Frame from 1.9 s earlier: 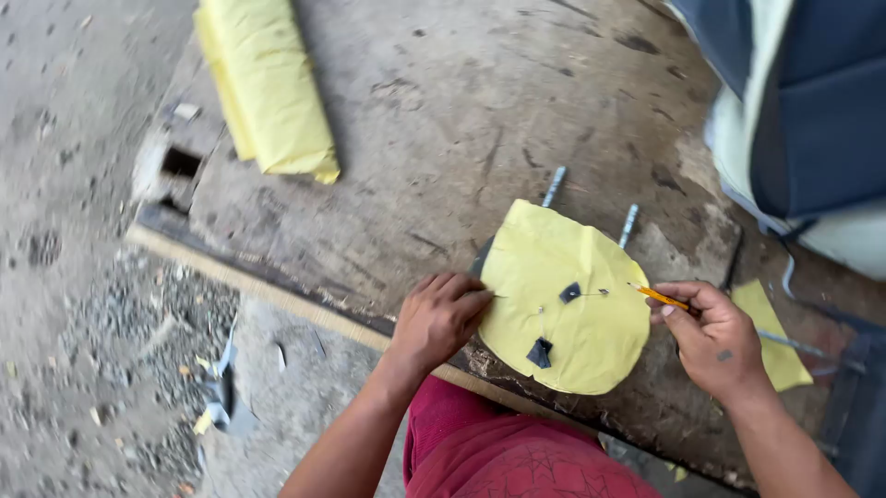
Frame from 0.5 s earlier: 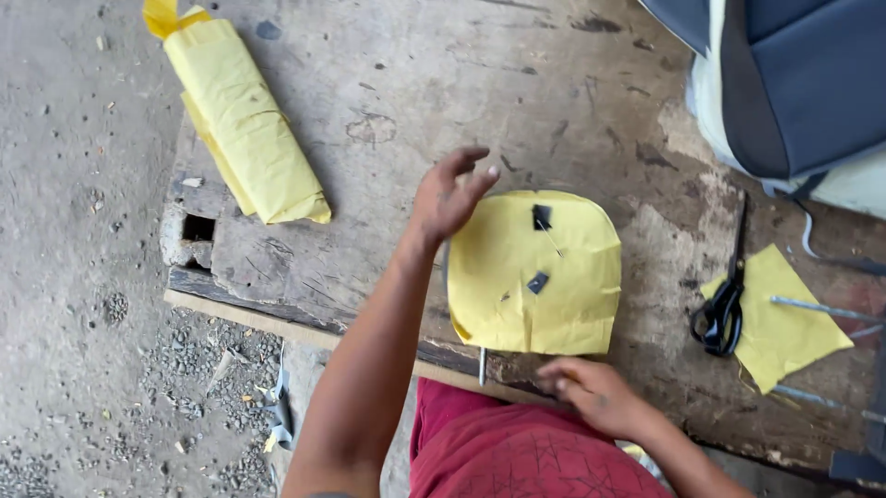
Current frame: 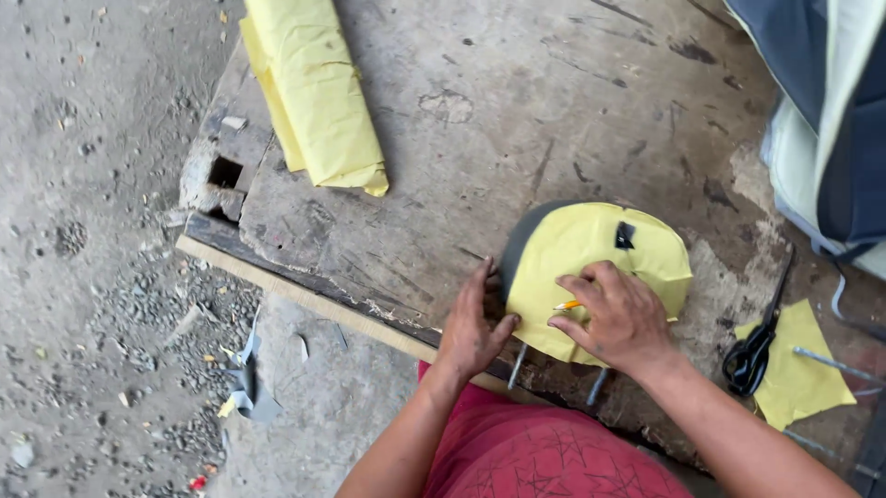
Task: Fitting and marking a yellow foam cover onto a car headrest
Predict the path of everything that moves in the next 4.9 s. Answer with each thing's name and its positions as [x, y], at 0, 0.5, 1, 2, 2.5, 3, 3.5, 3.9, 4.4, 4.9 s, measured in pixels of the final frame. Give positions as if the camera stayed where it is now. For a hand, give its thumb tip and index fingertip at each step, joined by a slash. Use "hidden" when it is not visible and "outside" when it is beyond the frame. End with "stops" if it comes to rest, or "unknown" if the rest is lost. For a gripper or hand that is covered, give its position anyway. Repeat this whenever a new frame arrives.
orange pencil: [574, 303] [582, 299] [607, 282] [594, 270] [593, 271] [589, 270] stops
left hand: [514, 321]/[488, 259] [533, 316]/[516, 258] [538, 310]/[561, 249] [534, 312]/[556, 234] [529, 321]/[554, 249] [526, 316]/[540, 250] [540, 316]/[562, 248] [540, 304]/[549, 264] [537, 286]/[537, 275] [525, 281]/[524, 282]
right hand: [553, 320]/[563, 276] [566, 309]/[565, 270] [599, 271]/[583, 253] [570, 314]/[583, 224] [572, 331]/[585, 222] [567, 325]/[587, 218] stops

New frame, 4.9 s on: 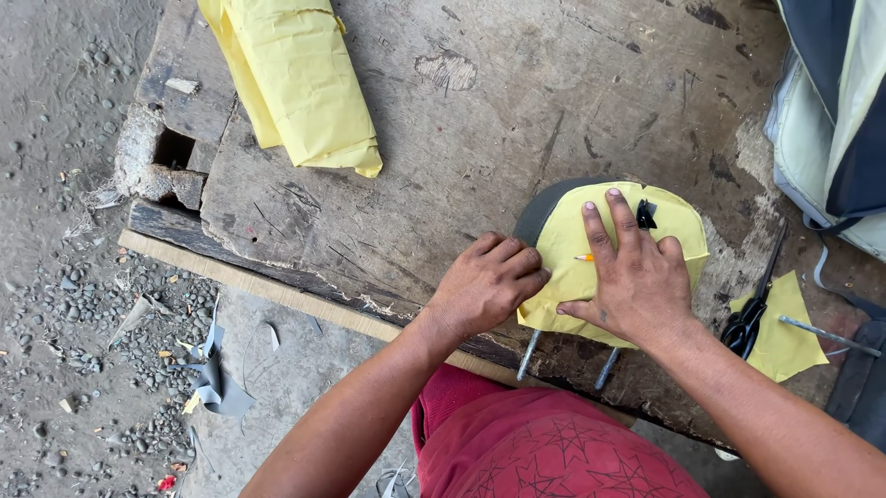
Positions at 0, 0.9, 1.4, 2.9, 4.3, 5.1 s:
orange pencil: [590, 257] [596, 253] [579, 304] [552, 266] [553, 266] [588, 233]
left hand: [541, 279]/[536, 279] [527, 282]/[529, 281] [517, 285]/[533, 274] [533, 266]/[534, 258] [538, 264]/[538, 251] [526, 277]/[527, 267]
right hand: [566, 310]/[590, 204] [569, 303]/[596, 196] [557, 284]/[556, 273] [561, 273]/[561, 269] [559, 276]/[556, 267] [588, 238]/[581, 224]

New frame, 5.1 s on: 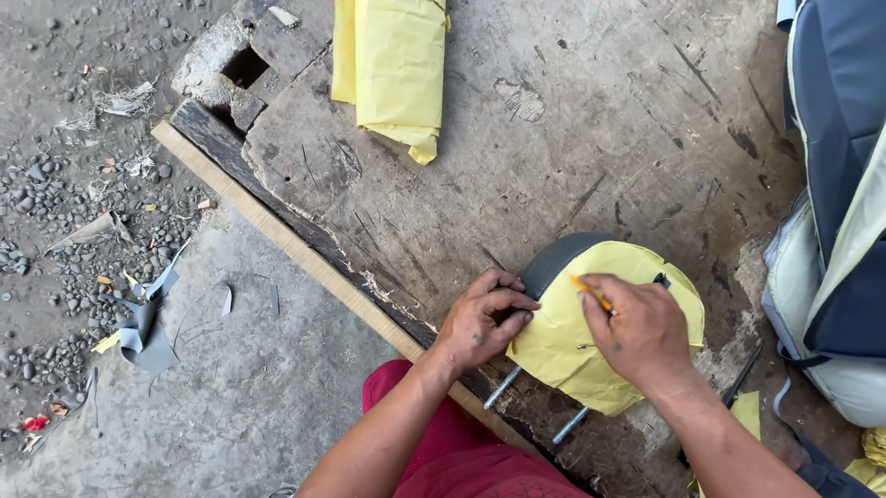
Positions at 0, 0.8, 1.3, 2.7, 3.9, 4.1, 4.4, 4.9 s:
headrest with yellow pinned cover: [606, 321] [606, 320] [609, 320] [596, 334] [594, 317] [578, 318] [586, 345] [642, 353]
orange pencil: [592, 293] [573, 330] [578, 328] [548, 323] [617, 394] [595, 392] [617, 411] [689, 398]
left hand: [527, 317]/[531, 308] [538, 344]/[515, 325] [526, 335]/[523, 331] [520, 333]/[516, 314] [583, 315]/[591, 271] [575, 277]/[535, 238] [559, 300]/[537, 280] [571, 395]/[581, 372]
right hand: [591, 297]/[588, 284] [571, 331]/[566, 318] [578, 327]/[573, 317] [561, 328]/[556, 319] [603, 401]/[607, 379] [583, 404]/[589, 382] [606, 421]/[613, 400] [671, 408]/[678, 396]

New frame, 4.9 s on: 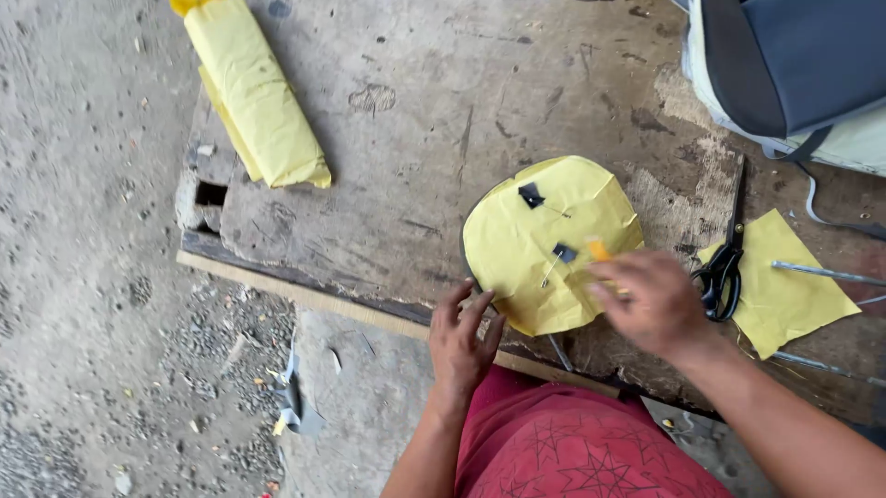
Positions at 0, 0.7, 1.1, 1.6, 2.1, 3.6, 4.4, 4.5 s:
headrest with yellow pinned cover: [552, 245] [533, 236] [540, 241] [532, 229] [536, 243] [530, 238] [537, 236] [541, 235]
orange pencil: [606, 263] [500, 271] [504, 236] [512, 242] [537, 211] [523, 298] [523, 236] [528, 238]
left hand: [506, 314]/[491, 292] [480, 298]/[483, 294] [478, 251]/[461, 227] [483, 266]/[477, 220] [484, 263]/[484, 213] [489, 301]/[485, 298] [501, 297]/[482, 234] [502, 300]/[484, 230]
right hand: [595, 282]/[590, 267] [496, 288]/[505, 284] [503, 247]/[494, 233] [510, 248]/[502, 240] [533, 239]/[533, 222] [510, 289]/[508, 289] [514, 256]/[505, 216] [519, 259]/[510, 220]

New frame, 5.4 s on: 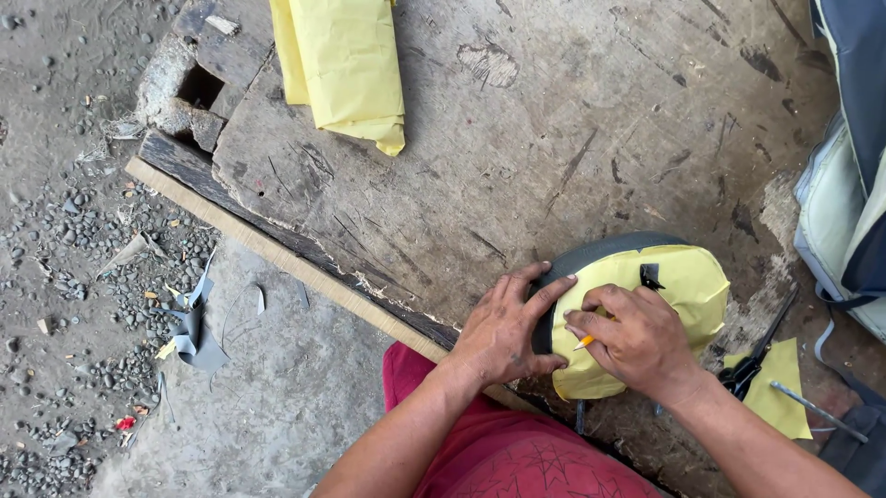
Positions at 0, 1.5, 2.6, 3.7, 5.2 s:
orange pencil: [587, 339] [590, 341] [587, 349] [581, 328] [577, 324]
left hand: [559, 368]/[569, 277] [563, 370]/[571, 278] [570, 331]/[566, 276] [550, 329]/[562, 281] [545, 332]/[562, 283]
right hand: [572, 326]/[577, 320] [572, 333]/[577, 321] [582, 331]/[589, 339] [607, 341]/[595, 327] [598, 335]/[587, 324]

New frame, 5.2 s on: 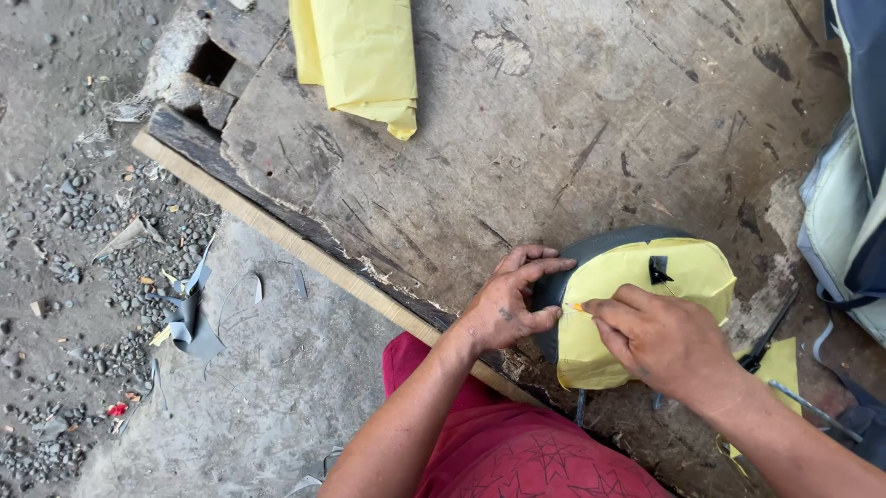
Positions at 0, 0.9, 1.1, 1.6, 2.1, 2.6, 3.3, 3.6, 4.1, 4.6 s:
headrest with yellow pinned cover: [637, 306] [637, 299] [633, 300] [635, 297] [636, 301] [613, 331] [590, 330] [549, 350] [599, 361] [624, 364]
orange pencil: [583, 307] [605, 283] [612, 278] [588, 294] [647, 288] [687, 373] [621, 375] [588, 361] [665, 264] [605, 345]
left hand: [550, 315]/[569, 267] [549, 319]/[581, 270] [546, 322]/[578, 278] [545, 323]/[567, 273] [544, 320]/[564, 273] [635, 276]/[627, 244] [641, 267]/[621, 241] [565, 280]/[545, 255] [513, 368]/[500, 355] [551, 339]/[543, 313]
right hand: [604, 318]/[593, 307] [616, 297]/[613, 278] [621, 291]/[620, 275] [597, 309]/[594, 297] [641, 290]/[643, 270] [682, 391]/[692, 373] [625, 386]/[622, 375] [596, 368]/[594, 358] [675, 275]/[674, 260] [609, 356]/[602, 341]

